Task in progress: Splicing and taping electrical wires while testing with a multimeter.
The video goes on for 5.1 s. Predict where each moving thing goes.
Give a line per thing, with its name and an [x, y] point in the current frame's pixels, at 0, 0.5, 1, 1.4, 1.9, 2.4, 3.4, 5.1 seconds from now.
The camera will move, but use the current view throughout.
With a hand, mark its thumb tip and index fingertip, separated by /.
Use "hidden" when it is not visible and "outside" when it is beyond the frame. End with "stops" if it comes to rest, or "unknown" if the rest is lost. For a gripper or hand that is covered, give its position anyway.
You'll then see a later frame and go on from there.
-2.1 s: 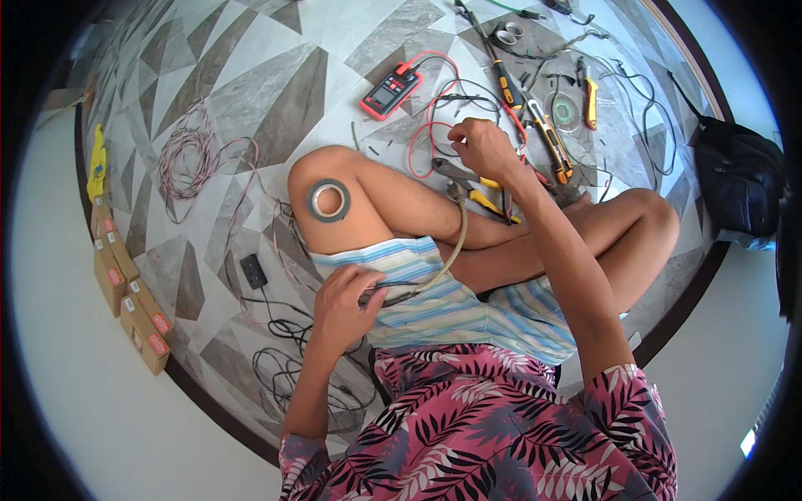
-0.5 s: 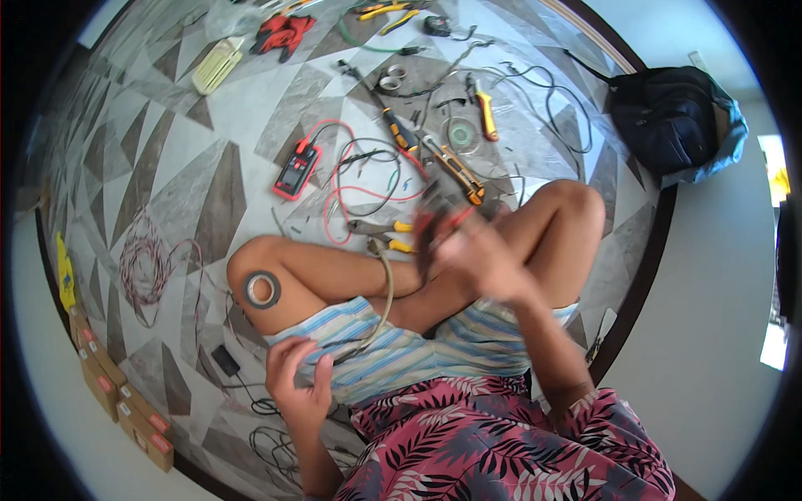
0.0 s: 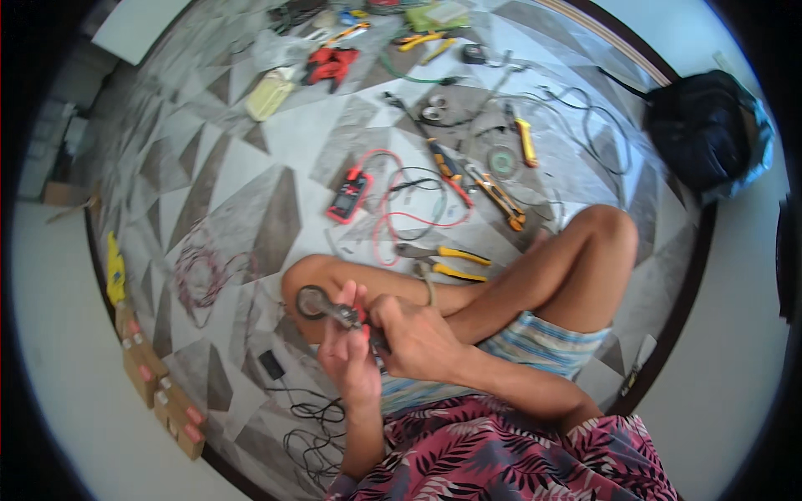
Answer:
red and black wire stripper: [357, 323] [287, 187] [281, 224] stops
roll of black electrical tape: [312, 302] [312, 302] [312, 302] [311, 315] [322, 334] [319, 335] [310, 338] [307, 343]
left hand: [358, 336]/[344, 289] [299, 208]/[283, 180] [289, 232]/[282, 215] [325, 328]/[313, 321] [344, 353]/[326, 345] [337, 354]/[320, 345] [332, 351]/[317, 345] [333, 354]/[318, 353]
right hand: [374, 339]/[380, 315] [414, 261]/[415, 217] [361, 318]/[351, 312] [341, 315]/[332, 305] [344, 337]/[345, 330] [347, 325]/[342, 317] [350, 341]/[343, 321] [346, 365]/[341, 342]

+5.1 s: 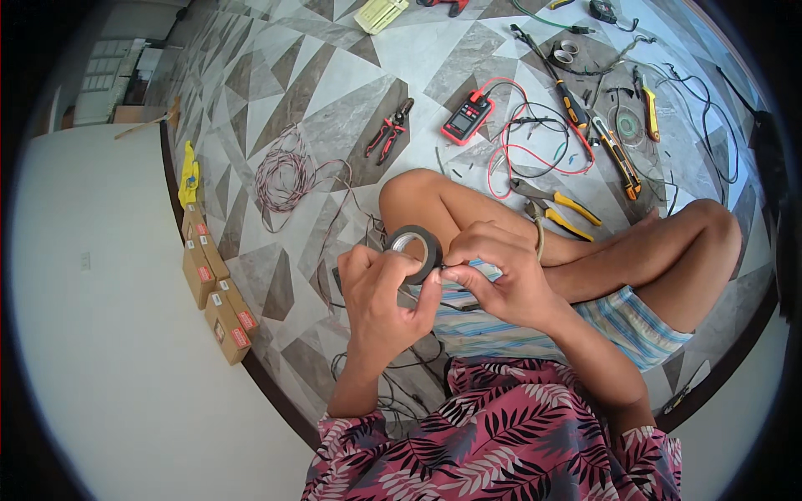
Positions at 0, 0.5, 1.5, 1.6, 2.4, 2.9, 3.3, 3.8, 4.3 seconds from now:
roll of black electrical tape: [412, 254] [405, 261] [384, 259] [380, 258] [443, 449] [408, 240] stops
strip of black tape: hidden [449, 258] hidden hidden hidden [545, 282] [524, 285] [508, 344] [530, 322]
left hand: [432, 275]/[418, 269] [418, 267]/[407, 264] [414, 297]/[393, 271] [417, 295]/[397, 270] [433, 496]/[404, 458] [429, 273]/[416, 247] [501, 312]/[501, 299] [500, 366]/[494, 364] [516, 324]/[511, 330]
right hand: [448, 289]/[451, 261] [466, 255]/[479, 253] [445, 286]/[453, 254] [434, 286]/[436, 264] [516, 474]/[498, 476] [565, 319]/[550, 270] [583, 306]/[533, 258] [593, 297]/[613, 252] [549, 334]/[548, 321]

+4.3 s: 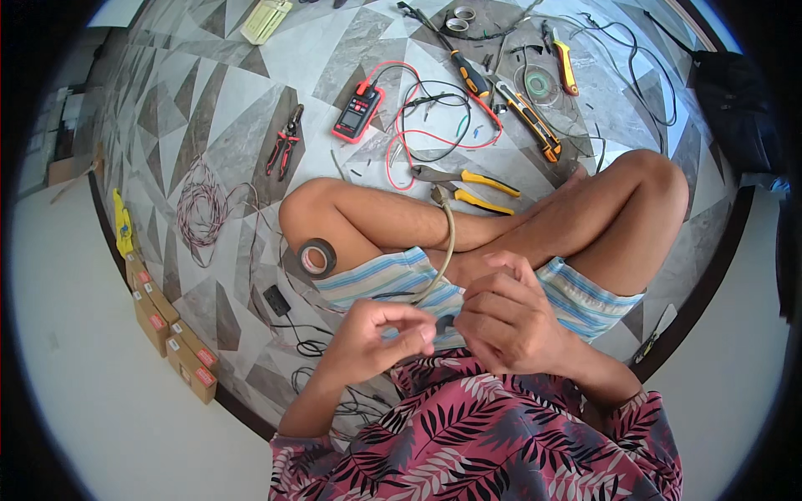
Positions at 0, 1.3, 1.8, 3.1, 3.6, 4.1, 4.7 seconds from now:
strip of black tape: [445, 324] [466, 281] [411, 268] [414, 305] [430, 313] [447, 302] [422, 332]
beige power cord with spliced wires: [446, 263] [442, 266] [428, 284] [449, 261] [446, 261] [453, 259] [453, 267]
left hand: [430, 330]/[429, 334] [383, 308]/[384, 301] [392, 303]/[393, 298] [390, 286]/[396, 273] [394, 297]/[393, 280] [403, 297]/[402, 282] [405, 303]/[406, 290]
right hand: [469, 332]/[462, 323] [475, 283]/[474, 276] [420, 273]/[420, 266] [420, 305]/[418, 301] [437, 320]/[434, 315] [451, 310]/[450, 304] [426, 330]/[424, 325]

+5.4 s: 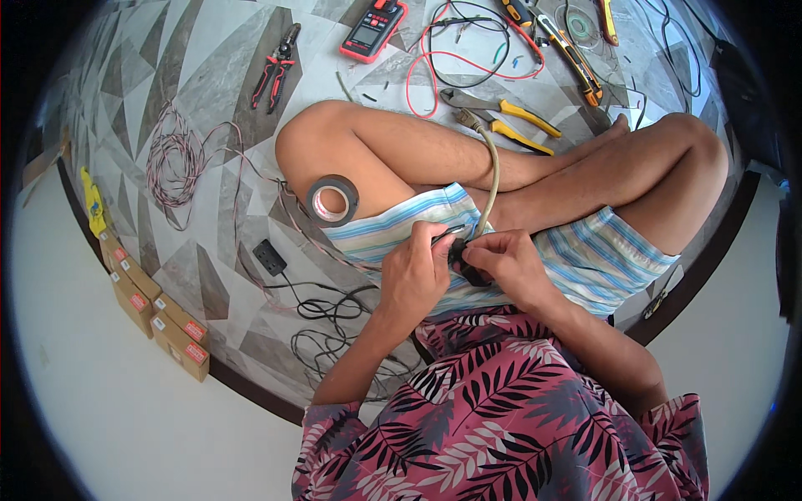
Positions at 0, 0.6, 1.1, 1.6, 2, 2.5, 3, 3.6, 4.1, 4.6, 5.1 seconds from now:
beige power cord with spliced wires: [489, 208] [489, 206] [488, 206] [490, 203] [492, 205] [498, 186] [498, 175] [496, 177] [496, 172] [498, 173] [499, 192]
left hand: [449, 238]/[439, 229] [450, 248]/[445, 245] [444, 257]/[441, 252] [445, 257]/[442, 253] [449, 260]/[447, 255] [453, 264]/[450, 259] [453, 259]/[451, 256] [449, 250]/[450, 243] [445, 243]/[451, 250] [450, 251]/[448, 239] [448, 238]/[452, 230]
right hand: [466, 256]/[465, 261] [464, 244]/[458, 249] [459, 249]/[455, 253] [466, 246]/[459, 249] [472, 254]/[478, 232] [483, 253]/[474, 235] [486, 248]/[480, 238] [483, 244]/[477, 240] [481, 240]/[474, 237] [479, 241]/[477, 236] [495, 251]/[482, 237]

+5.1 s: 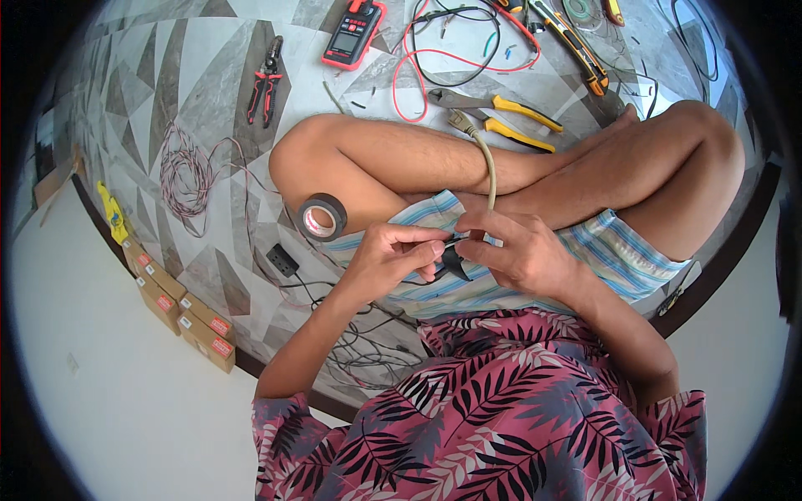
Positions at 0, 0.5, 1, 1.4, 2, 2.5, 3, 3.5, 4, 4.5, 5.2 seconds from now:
strip of black tape: [452, 259] [450, 255] [456, 256] [465, 256] [441, 229] [448, 230] [457, 237] [451, 240] [438, 226] [435, 237] [441, 234]
beige power cord with spliced wires: [491, 198] [494, 193] [495, 197] [495, 195] [505, 182] [508, 185] [511, 203] [510, 180] [502, 174] stops
left hand: [440, 247]/[446, 236] [442, 247]/[452, 236] [443, 245]/[453, 240] [443, 252]/[449, 247] [438, 255]/[427, 262] [433, 254]/[440, 240] [439, 244]/[443, 235] [439, 244]/[440, 236] [442, 265]/[433, 251] [448, 246]/[437, 218] [439, 243]/[445, 237]
right hand: [487, 260]/[470, 248] [480, 261]/[462, 247] [480, 252]/[466, 243] [472, 247]/[467, 241] [459, 243]/[467, 245] [473, 242]/[481, 232] [471, 261]/[474, 247] [463, 242]/[458, 240] [454, 226]/[452, 227] [453, 230]/[452, 229] [449, 232]/[449, 231]

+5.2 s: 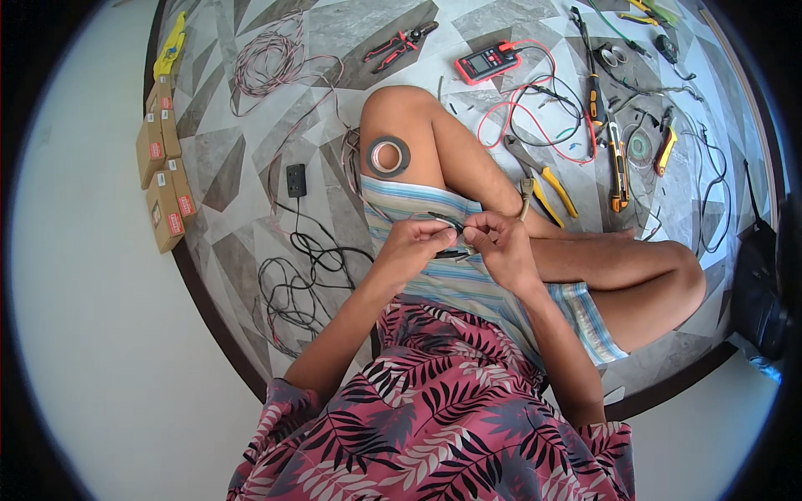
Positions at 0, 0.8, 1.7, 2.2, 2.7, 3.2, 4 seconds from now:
strip of black tape: [457, 229] [448, 238] [460, 211] [454, 208] [460, 221] [460, 231] [453, 233]
left hand: [454, 233]/[457, 234] [438, 239]/[448, 227] [452, 225]/[450, 215] [455, 221]/[449, 214] [452, 241]/[461, 199] [452, 231]/[461, 221] [452, 234]/[447, 246]

